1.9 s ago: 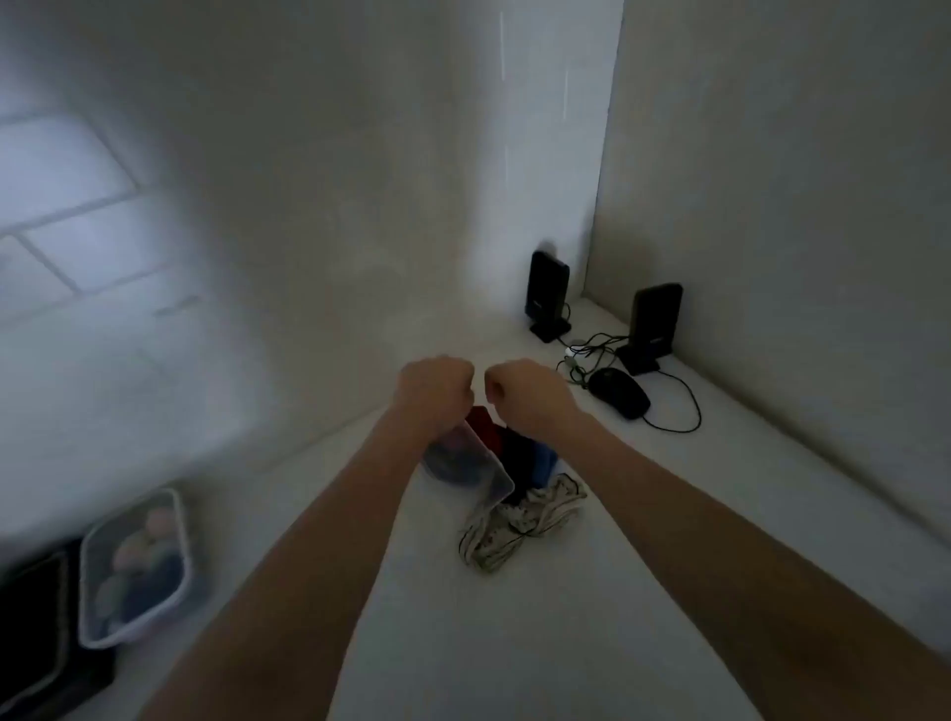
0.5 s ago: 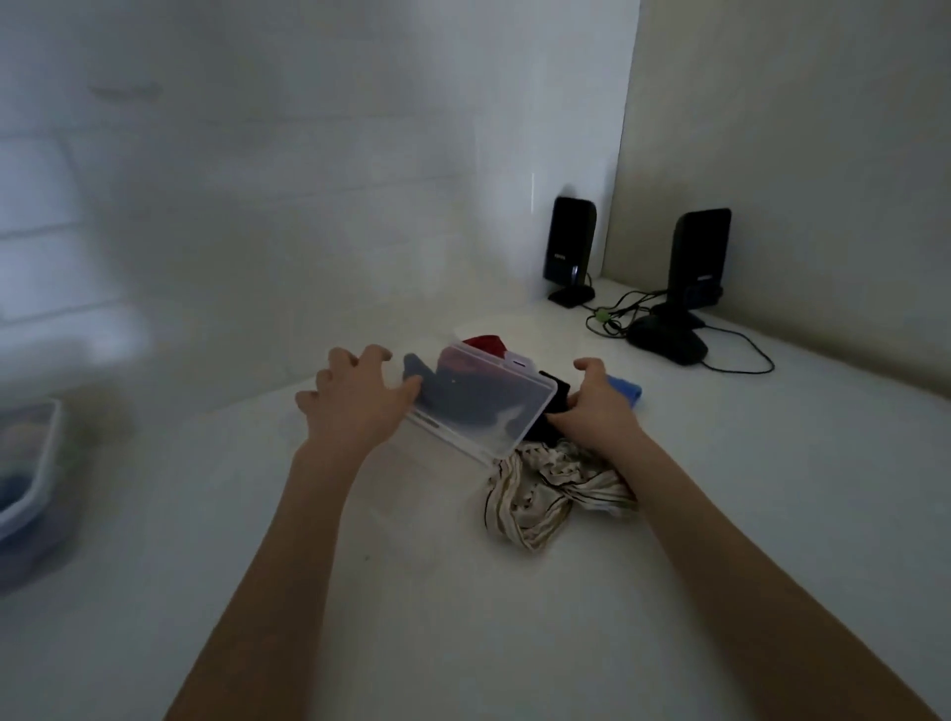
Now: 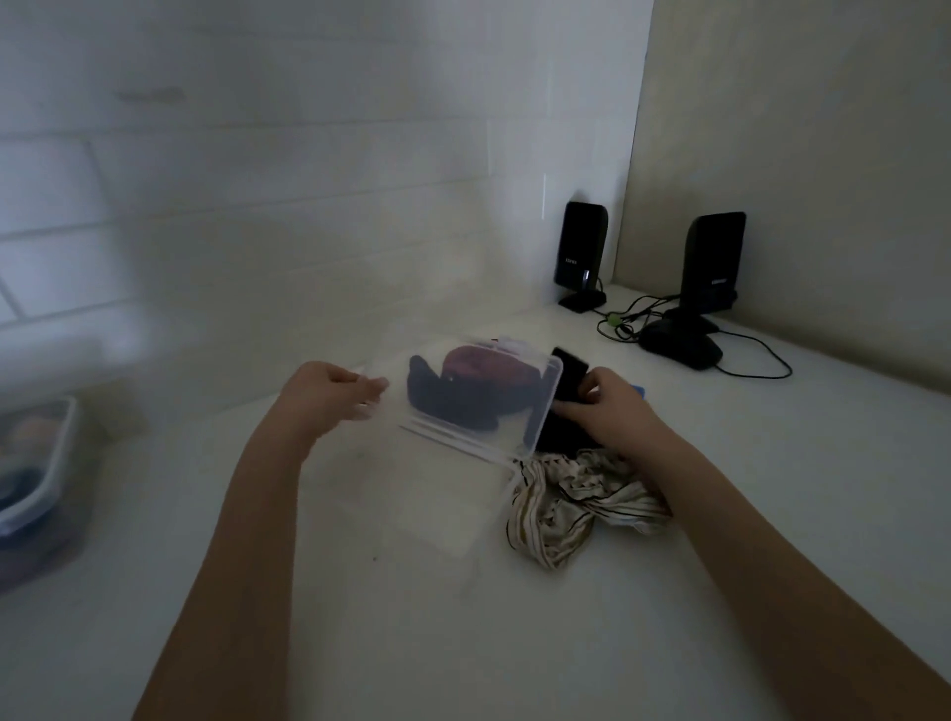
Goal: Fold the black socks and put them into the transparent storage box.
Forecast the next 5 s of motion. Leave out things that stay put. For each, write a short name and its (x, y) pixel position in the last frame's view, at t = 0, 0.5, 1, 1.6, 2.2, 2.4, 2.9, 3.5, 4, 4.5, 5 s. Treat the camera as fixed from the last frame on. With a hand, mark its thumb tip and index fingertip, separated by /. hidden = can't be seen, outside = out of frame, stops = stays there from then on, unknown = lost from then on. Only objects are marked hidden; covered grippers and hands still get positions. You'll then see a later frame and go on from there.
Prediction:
transparent storage box with hinged lid: (434, 450) (455, 448) (468, 459) stops
black sock: (563, 398) (543, 325) (448, 371) (437, 357) (433, 380) (434, 385) (435, 376) (438, 366) (446, 378) (413, 405) (401, 465)
left hand: (389, 380)/(381, 397) (395, 384)/(387, 395) (436, 328)/(452, 333) (440, 338)/(455, 329) (439, 351)/(460, 351) (438, 359)/(457, 359) (411, 341)/(440, 349) (439, 350)/(451, 350) (453, 375)/(463, 375) (421, 363)/(410, 345) (398, 351)/(396, 370)
right hand: (548, 400)/(572, 395) (538, 315)/(548, 296) (446, 357)/(445, 345) (435, 360)/(438, 357) (445, 365)/(426, 316) (450, 372)/(432, 324) (465, 370)/(425, 352) (449, 346)/(443, 334) (443, 344)/(439, 350) (420, 396)/(445, 396) (400, 461)/(423, 440)

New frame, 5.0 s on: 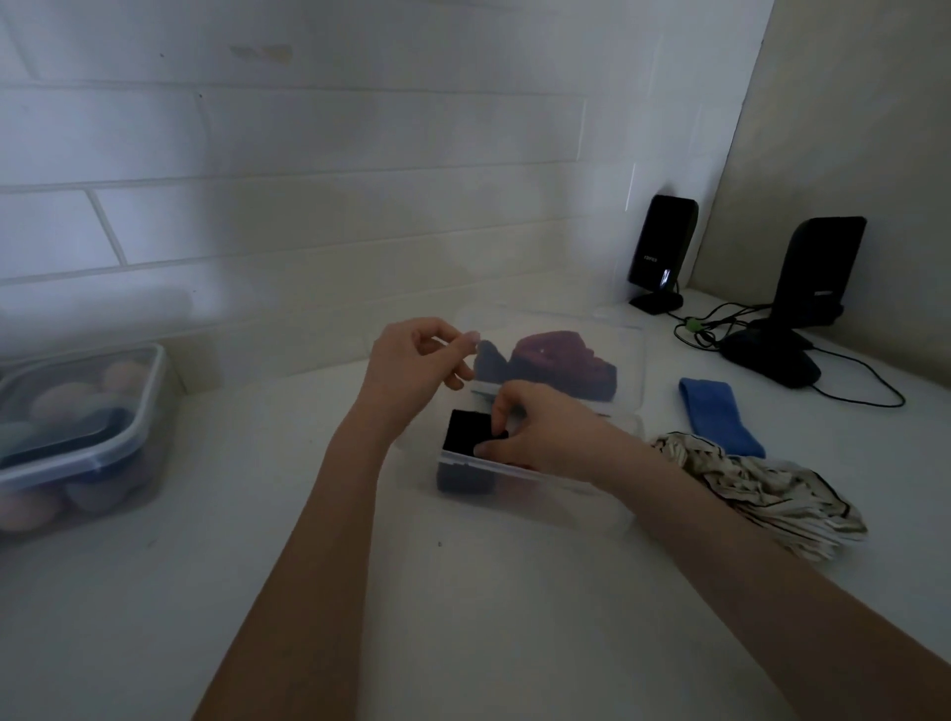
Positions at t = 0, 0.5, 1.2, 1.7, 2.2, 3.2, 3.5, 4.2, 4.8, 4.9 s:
black sock: (468, 450) (432, 442) (436, 448) (435, 448) (436, 458) (453, 446) (448, 455) (443, 450) (437, 460) (477, 467)
left hand: (477, 332)/(471, 352) (476, 335)/(478, 356) (475, 343)/(480, 356) (473, 348)/(478, 361) (447, 434)/(478, 413) (448, 398)/(465, 388) (451, 407)/(447, 402) (429, 409)/(442, 388) (443, 404)/(436, 403) (462, 400)/(437, 407)
right hand: (469, 446)/(495, 427) (438, 457)/(440, 437) (438, 439)/(449, 419) (441, 436)/(467, 417) (455, 445)/(462, 410) (471, 454)/(470, 405) (468, 449)/(455, 433) (466, 445)/(435, 424) (478, 451)/(428, 435) (497, 416)/(461, 412)

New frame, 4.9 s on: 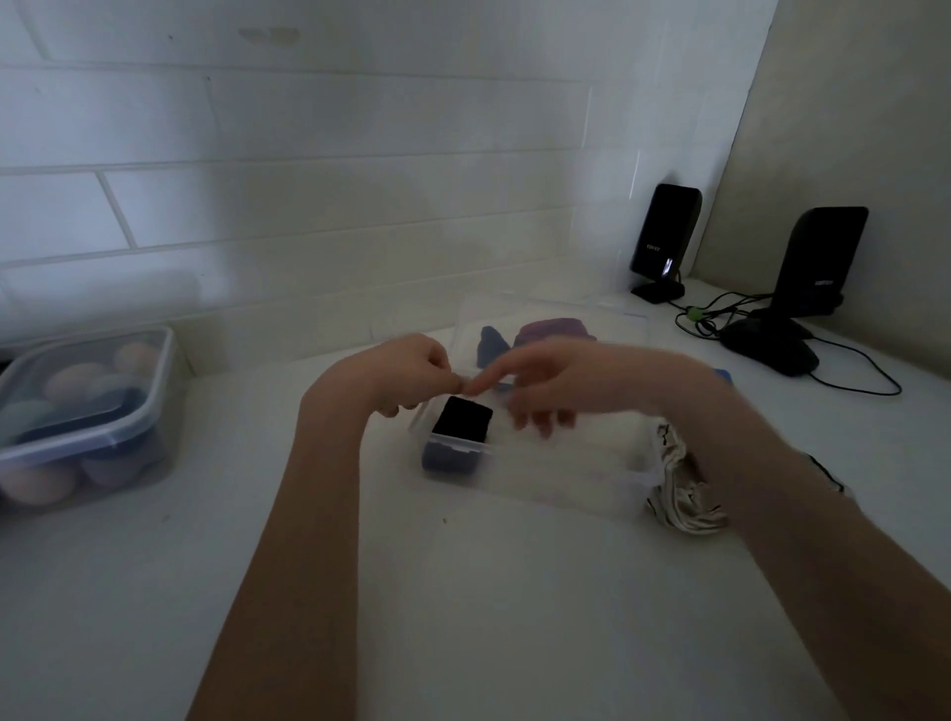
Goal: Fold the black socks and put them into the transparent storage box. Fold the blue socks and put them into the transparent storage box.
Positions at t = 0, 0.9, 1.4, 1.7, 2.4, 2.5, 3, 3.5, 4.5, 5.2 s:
transparent storage box with hinged lid: (535, 442) (535, 442) (553, 431) (561, 439) stops
blue sock: (724, 378) (696, 388) (671, 324) (628, 325) (533, 316) (542, 323) (521, 315) (549, 321) (540, 317) (547, 342)
left hand: (466, 383)/(442, 390) (559, 366)/(532, 379) (597, 480)/(622, 470) (560, 316)/(543, 372) (507, 309)/(524, 295) (509, 322)/(534, 304) (512, 307)/(519, 299) (528, 304)/(555, 301) (546, 322)/(533, 304) (565, 376)/(572, 345)
right hand: (501, 398)/(466, 394) (664, 389)/(693, 393) (632, 318)/(639, 304) (611, 321)/(592, 290) (537, 356)/(502, 306) (535, 351)/(506, 317) (525, 349)/(500, 330) (531, 294)/(545, 335) (535, 299)/(534, 293) (513, 314)/(506, 314)

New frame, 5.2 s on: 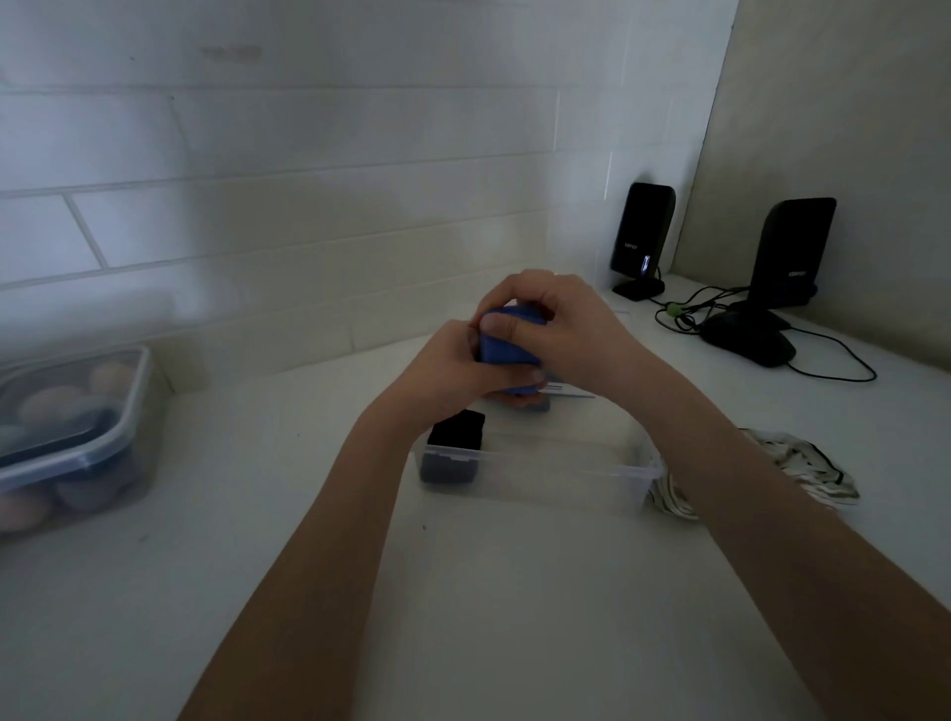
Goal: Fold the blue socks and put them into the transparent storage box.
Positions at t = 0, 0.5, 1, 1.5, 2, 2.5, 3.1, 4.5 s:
blue sock: (510, 345) (520, 339) (530, 372) (511, 462) (507, 461) (516, 459) (508, 456) (505, 456)
left hand: (539, 377)/(544, 346) (532, 336)/(545, 342) (521, 336)/(514, 345) (491, 328)/(489, 360) (485, 361)/(486, 380) (476, 426)/(478, 401) (467, 441)/(485, 413) (486, 413)/(493, 400)
right hand: (483, 318)/(477, 319) (506, 293)/(492, 305) (505, 313)/(506, 325) (478, 428)/(482, 417) (501, 410)/(496, 399) (506, 449)/(502, 422) (515, 484)/(499, 429) (537, 313)/(547, 326)

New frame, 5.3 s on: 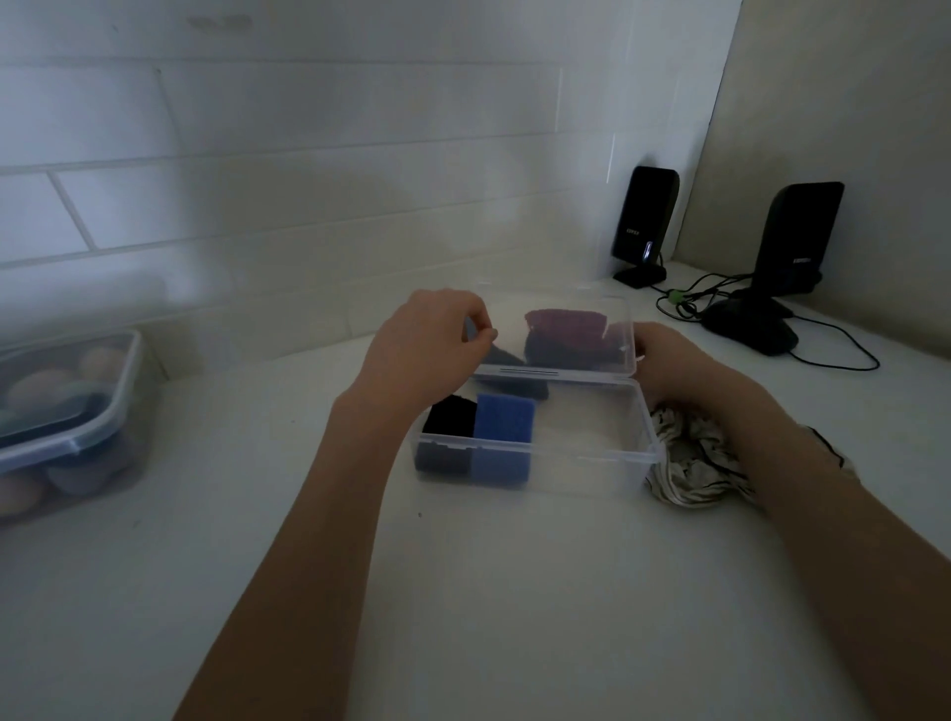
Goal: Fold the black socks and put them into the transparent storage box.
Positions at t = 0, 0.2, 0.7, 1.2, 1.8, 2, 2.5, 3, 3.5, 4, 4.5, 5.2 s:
black sock: (574, 349) (587, 332) (670, 293) (663, 278) (621, 302) (613, 304) (588, 305) (564, 322) (536, 313) (542, 307) (526, 316) (527, 318)
red scrunchie: (568, 324) (608, 307) (691, 335) (698, 333) (676, 378) (684, 393) (724, 411) (736, 412) stops
left hand: (492, 316)/(490, 323) (493, 318)/(489, 324) (497, 325)/(495, 331) (507, 326)/(502, 334) (627, 309)/(618, 305) (580, 297)/(587, 288) (558, 285)/(562, 267) (545, 268)/(557, 253) (504, 245)/(529, 252) (520, 259)/(538, 243) (473, 242)/(501, 241) (511, 270)/(478, 263)
right hand: (596, 373)/(590, 353) (605, 311)/(602, 323) (676, 213)/(672, 253) (618, 240)/(619, 244) (616, 272)/(580, 269) (602, 326)/(584, 303) (626, 342)/(629, 332) (520, 330)/(519, 309) (512, 305)/(518, 310) (506, 330)/(506, 335) (477, 345)/(503, 361) (500, 311)/(486, 316)

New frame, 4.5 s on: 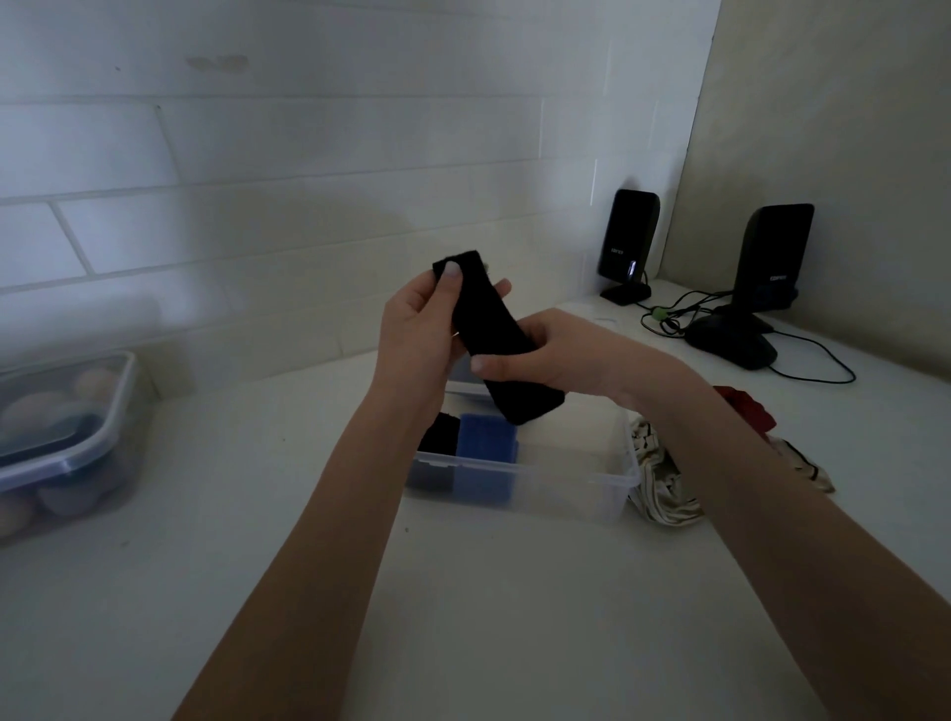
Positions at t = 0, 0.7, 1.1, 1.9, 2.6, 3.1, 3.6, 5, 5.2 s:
black sock: (495, 337) (498, 337) (512, 331) (509, 314) (526, 332) (535, 347) (527, 397) (555, 466) (537, 466)
left hand: (457, 265)/(483, 264) (494, 291)/(464, 285) (474, 286)/(505, 286) (484, 300)/(509, 284) (533, 348)/(522, 304) (517, 320)/(495, 301) (525, 309)/(498, 351) (483, 453)/(507, 438) (482, 454)/(504, 439)
right hand: (461, 363)/(488, 378) (483, 331)/(471, 335) (505, 338)/(505, 287) (496, 309)/(509, 277) (513, 286)/(521, 293) (552, 346)/(536, 335) (523, 382)/(519, 364) (565, 493)/(551, 446) (537, 492)/(541, 449)

